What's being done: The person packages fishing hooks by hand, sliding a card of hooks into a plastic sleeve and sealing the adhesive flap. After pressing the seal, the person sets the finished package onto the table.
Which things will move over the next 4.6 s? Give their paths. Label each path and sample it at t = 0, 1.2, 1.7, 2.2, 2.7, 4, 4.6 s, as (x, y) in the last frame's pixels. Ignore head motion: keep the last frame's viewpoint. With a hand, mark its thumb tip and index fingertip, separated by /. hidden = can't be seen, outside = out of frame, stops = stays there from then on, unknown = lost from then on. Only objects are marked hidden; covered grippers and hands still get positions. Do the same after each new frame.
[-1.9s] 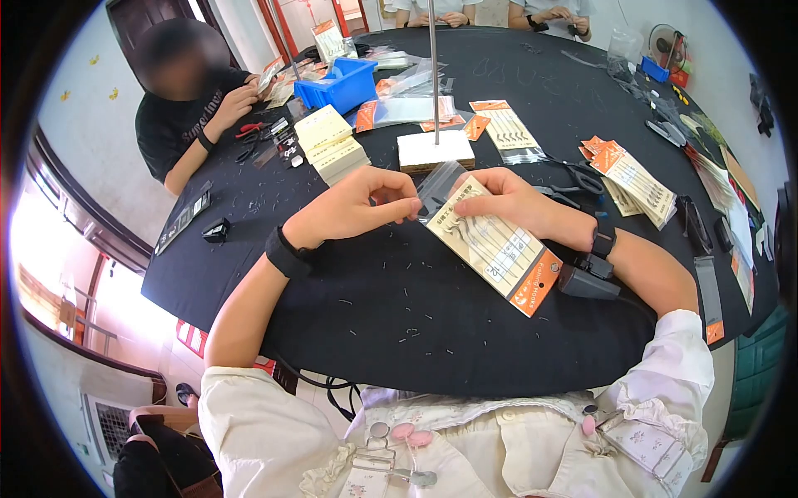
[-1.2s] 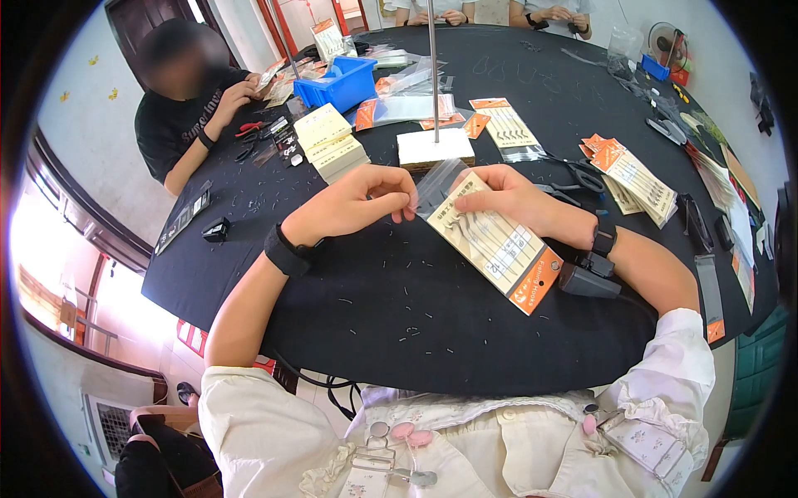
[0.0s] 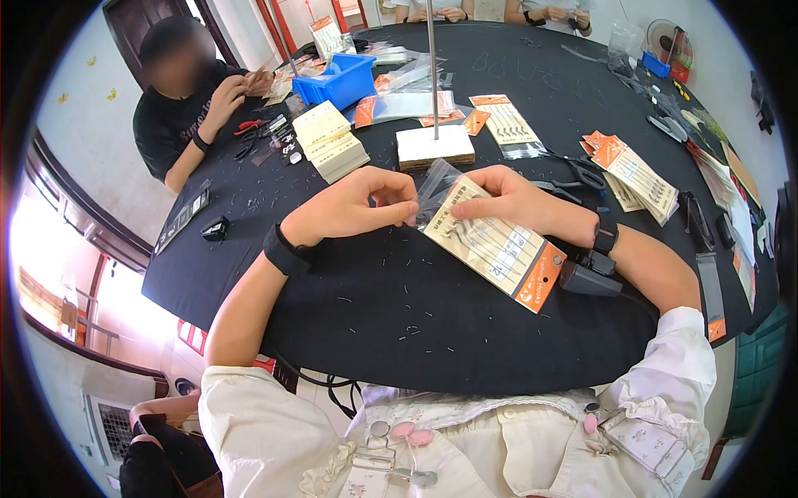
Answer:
left hand: (417, 209)/(409, 218) (399, 198)/(407, 171) (412, 200)/(411, 189) (408, 192)/(410, 191) (407, 185)/(407, 181) (405, 175)/(407, 169) (401, 190)/(403, 187)
right hand: (455, 215)/(440, 209) (458, 198)/(446, 195) (457, 198)/(444, 194) (458, 197)/(444, 195) (455, 206)/(442, 201) (454, 209)/(440, 203) (460, 193)/(444, 189)

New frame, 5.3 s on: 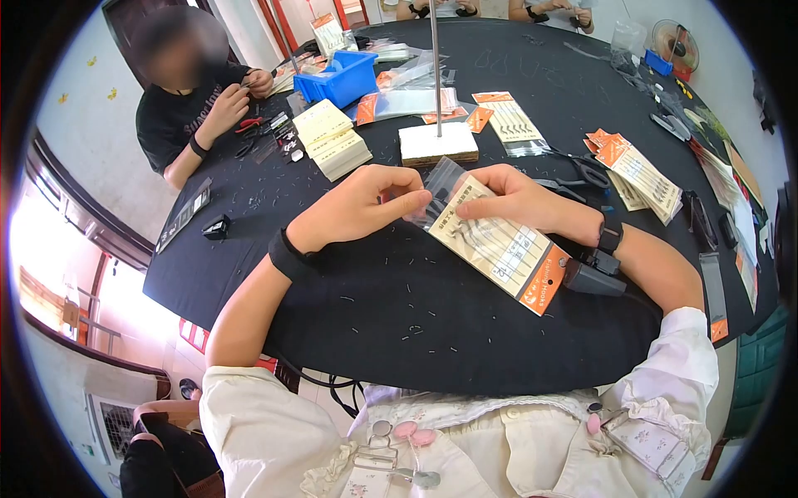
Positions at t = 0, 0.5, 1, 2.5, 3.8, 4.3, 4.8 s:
fishing hook card in a clear sleeve with an orange header: (495, 243) (496, 239) (496, 239) (488, 235) (477, 238) (475, 245) (480, 253)
left hand: (427, 198)/(415, 210) (409, 218)/(414, 217) (408, 218)/(415, 215) (429, 207)/(421, 225) (422, 189)/(423, 193) (426, 167)/(423, 158) (436, 179)/(433, 173)
right hand: (460, 214)/(443, 207) (459, 208)/(444, 204) (460, 206)/(445, 203) (457, 207)/(448, 205) (465, 166)/(446, 170) (465, 171)/(446, 175) (463, 178)/(445, 184)

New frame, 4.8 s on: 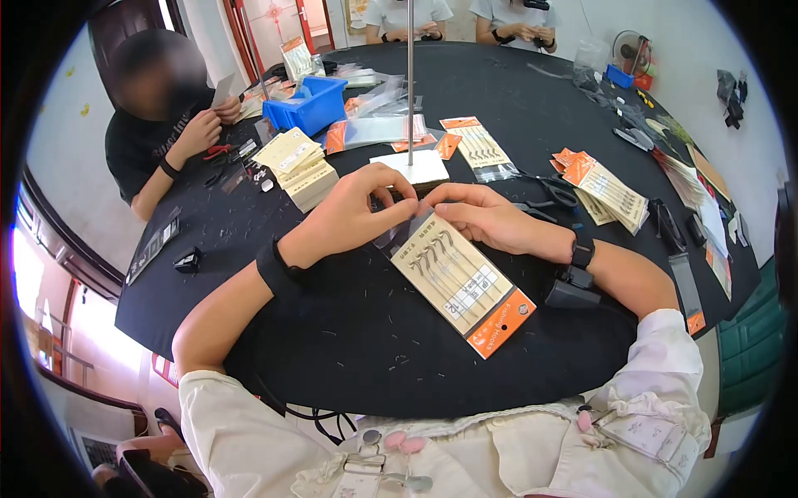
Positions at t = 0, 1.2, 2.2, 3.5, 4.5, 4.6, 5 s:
left hand: (413, 210)/(409, 203) (416, 221)/(409, 214) (411, 219)/(408, 218) stops
right hand: (439, 208)/(421, 214) (436, 228)/(417, 228) stops

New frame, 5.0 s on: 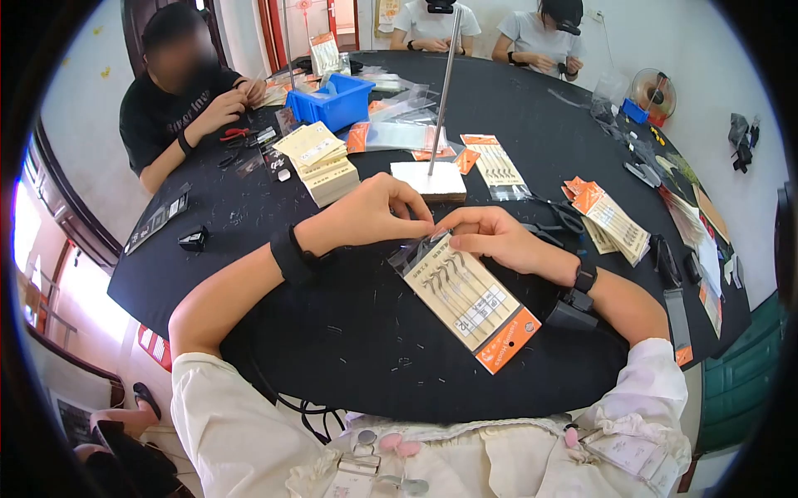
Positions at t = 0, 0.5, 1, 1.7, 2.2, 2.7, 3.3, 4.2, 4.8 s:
fishing hook card in a clear sleeve with an orange header: (466, 300) (470, 301) (466, 301) (469, 301) (469, 297) (441, 305) (435, 309) (437, 322) (439, 322)
left hand: (428, 232)/(425, 229) (427, 234)/(427, 232) (424, 233)/(421, 231) (429, 229)/(427, 230) (435, 235)/(427, 229) (436, 228)/(425, 214) (432, 227)/(427, 211) (432, 233)/(431, 225) (432, 231)/(428, 224)
right hand: (452, 241)/(434, 238) (451, 244)/(434, 241) (452, 246)/(433, 240) (450, 235)/(435, 240) (454, 232)/(440, 229) (456, 237)/(444, 228) (455, 247)/(442, 235) (451, 241)/(446, 249) (452, 245)/(447, 250)

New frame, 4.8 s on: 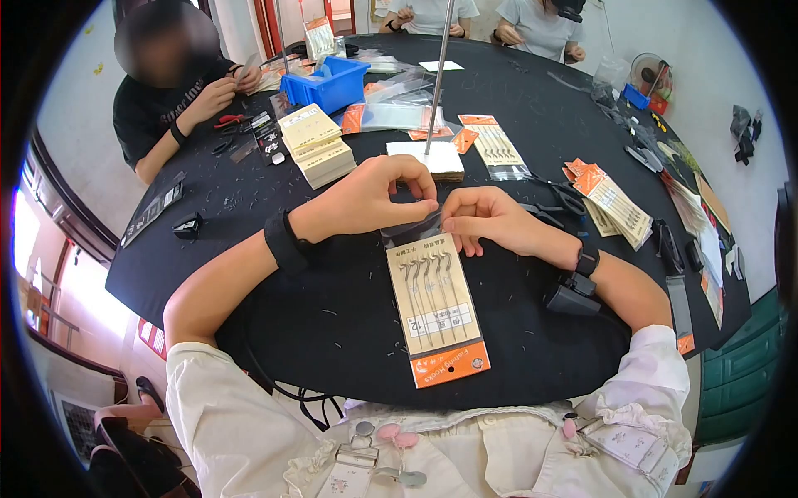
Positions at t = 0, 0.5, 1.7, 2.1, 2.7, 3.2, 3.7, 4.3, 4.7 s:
left hand: (428, 210)/(424, 203) (434, 220)/(431, 210) (424, 212)/(419, 206) (418, 207)/(412, 203) (418, 207)/(417, 209) (425, 208)/(431, 205) (436, 224)/(430, 221) (432, 226)/(424, 224) (432, 218)/(420, 221)

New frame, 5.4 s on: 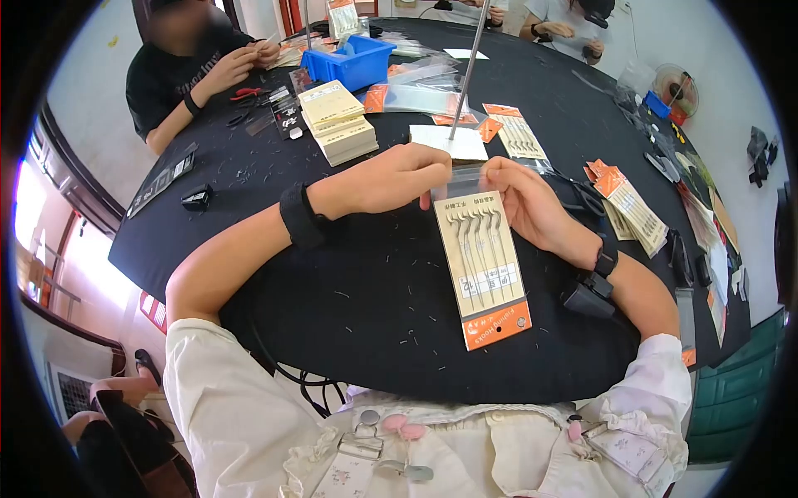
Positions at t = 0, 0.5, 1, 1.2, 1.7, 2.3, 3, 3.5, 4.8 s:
fishing hook card in a clear sleeve with an orange header: (483, 264) (474, 261) (465, 259) (463, 259) (454, 257) (455, 259) (445, 254) (438, 268) (445, 285)
left hand: (443, 176)/(436, 191) (435, 165)/(435, 184) (433, 163)/(432, 181) (433, 162)/(432, 180) (433, 162)/(430, 179) (433, 165)/(430, 182) (450, 165)/(449, 156) (455, 178)/(448, 168) (448, 166)/(448, 162)
right hand: (493, 170)/(485, 179) (500, 175)/(489, 178) (494, 173)/(486, 181) (495, 170)/(486, 178) (494, 180)/(485, 185) (493, 173)/(484, 183) (489, 182)/(468, 178) (484, 207)/(457, 190) (479, 198)/(469, 215)

